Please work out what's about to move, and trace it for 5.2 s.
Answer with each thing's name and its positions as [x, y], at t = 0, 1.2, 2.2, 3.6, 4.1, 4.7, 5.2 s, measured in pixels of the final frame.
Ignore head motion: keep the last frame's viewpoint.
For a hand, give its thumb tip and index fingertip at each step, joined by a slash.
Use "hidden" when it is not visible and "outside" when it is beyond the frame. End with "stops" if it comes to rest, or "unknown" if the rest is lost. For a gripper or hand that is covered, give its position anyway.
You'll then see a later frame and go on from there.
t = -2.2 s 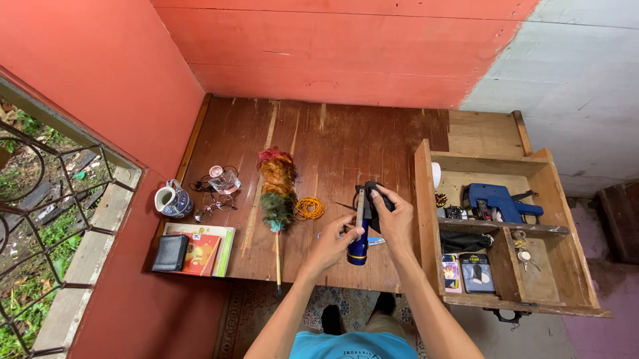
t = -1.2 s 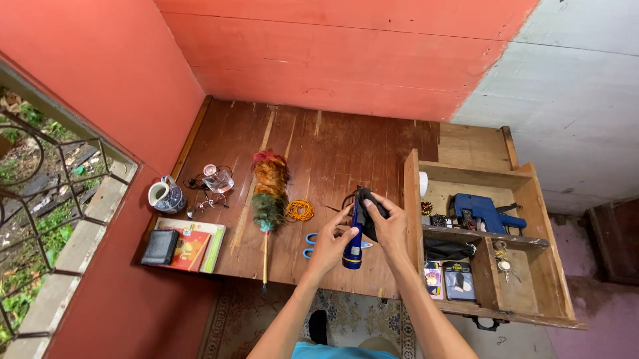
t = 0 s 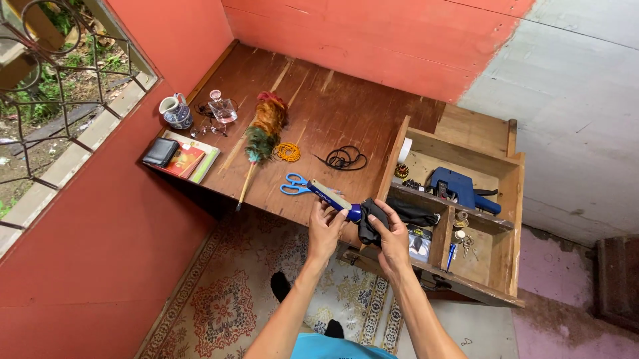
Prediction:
blue and silver handheld device: [335, 201] [339, 217] [336, 218] [317, 209] [325, 211] [318, 221] [283, 209]
black cloth: [371, 221] [352, 213] [358, 221] [345, 223] [357, 227] [358, 238] [325, 239]
left hand: [345, 211]/[336, 195] [340, 223]/[337, 201] [333, 230]/[338, 207] [331, 212]/[326, 203] [331, 210]/[329, 205] [319, 214]/[314, 207] [281, 207]/[281, 195]
right hand: [370, 218]/[375, 202] [347, 208]/[349, 203] [361, 207]/[356, 203] [349, 217]/[347, 209] [361, 223]/[361, 220] [355, 230]/[356, 216] [321, 233]/[327, 218]

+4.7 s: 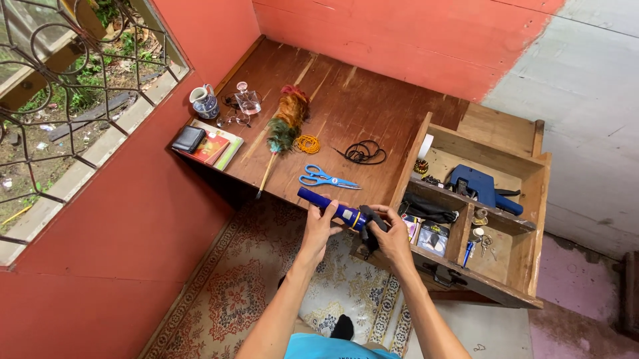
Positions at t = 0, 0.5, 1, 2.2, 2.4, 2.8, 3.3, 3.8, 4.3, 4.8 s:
blue and silver handheld device: [333, 208] [300, 196] [253, 194] [258, 203] [273, 205] [296, 213] [326, 214] [326, 208] [322, 212] [318, 215]
black cloth: [371, 227] [340, 227] [294, 225] [300, 234] [314, 233] [340, 240] [364, 243] [361, 229] [361, 236] [357, 241]
left hand: [334, 201]/[329, 196] [298, 192]/[298, 182] [251, 195]/[253, 181] [259, 206]/[257, 190] [275, 208]/[276, 200] [298, 216]/[294, 202] [329, 217]/[323, 206] [335, 210]/[325, 202] [329, 216]/[319, 201] [325, 219]/[316, 204]
right hand: [369, 219]/[370, 206] [335, 221]/[341, 207] [293, 219]/[300, 207] [298, 224]/[308, 215] [311, 225]/[321, 213] [335, 229]/[344, 220] [359, 237]/[367, 227] [363, 230]/[370, 219] [362, 229]/[363, 220] [357, 234]/[359, 228]

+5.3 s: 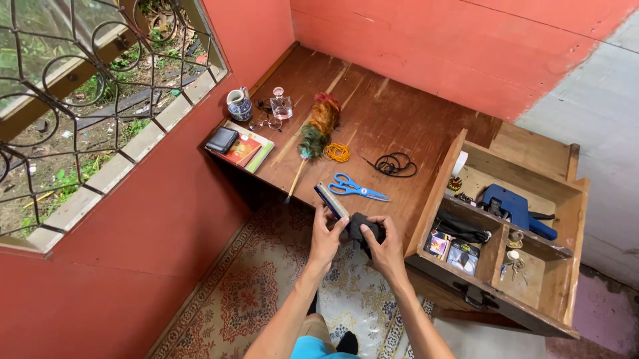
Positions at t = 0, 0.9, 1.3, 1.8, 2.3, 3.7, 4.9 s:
blue and silver handheld device: [336, 206] [340, 163] [343, 157] [347, 162] [341, 159] [343, 167] [345, 157]
black cloth: [363, 230] [357, 159] [361, 154] [365, 161] [363, 167] [366, 181] [363, 180]
left hand: [348, 219]/[335, 199] [341, 173]/[346, 148] [336, 170]/[345, 145] [341, 174]/[350, 152] [340, 170]/[348, 146] [341, 176]/[351, 155] [337, 165]/[345, 150]
right hand: [363, 229]/[369, 222] [358, 149]/[362, 146] [361, 149]/[366, 142] [368, 158]/[368, 150] [365, 159]/[370, 151] [374, 171]/[375, 165] [370, 166]/[366, 165]

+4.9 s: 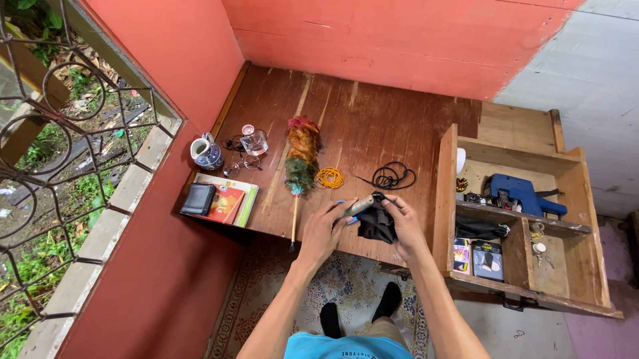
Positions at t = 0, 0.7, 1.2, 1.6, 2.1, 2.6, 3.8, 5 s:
blue and silver handheld device: [357, 207] [352, 223] [353, 222] [333, 199] [335, 201] [336, 204] [341, 205] [362, 223]
black cloth: [377, 219] [366, 210] [363, 219] [354, 234] [362, 229] [368, 230] [362, 233] [379, 219]
left hand: [350, 219]/[355, 199] [355, 220]/[352, 200] [352, 218]/[350, 202] [328, 199]/[325, 186] [340, 204]/[326, 190] [337, 206]/[325, 192] [349, 216]/[341, 197] [359, 230]/[362, 213]
right hand: [381, 202]/[376, 200] [366, 202]/[367, 190] [365, 207]/[363, 201] [357, 226]/[352, 216] [372, 216]/[367, 205] [366, 222]/[366, 212] [366, 222]/[362, 215] [386, 203]/[380, 200]

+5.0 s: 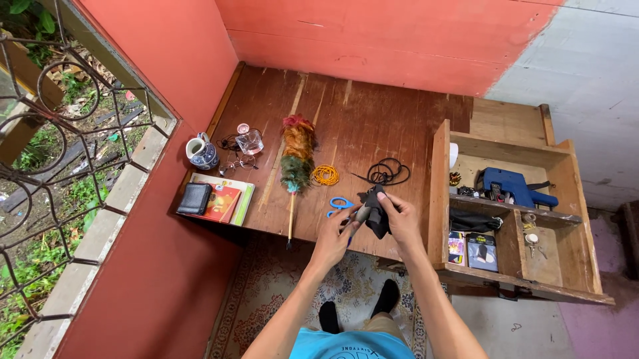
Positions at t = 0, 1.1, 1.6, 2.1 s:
blue and silver handheld device: [359, 215] [392, 192] [444, 166] [504, 155]
black cloth: [376, 211] [397, 231] [465, 198] [511, 181]
left hand: [357, 222]/[359, 205] [393, 199]/[386, 179] [449, 172]/[434, 155] [492, 160]/[503, 147]
right hand: [383, 196]/[377, 193] [406, 214]/[398, 212] [463, 180]/[463, 187] [525, 155]/[526, 148]

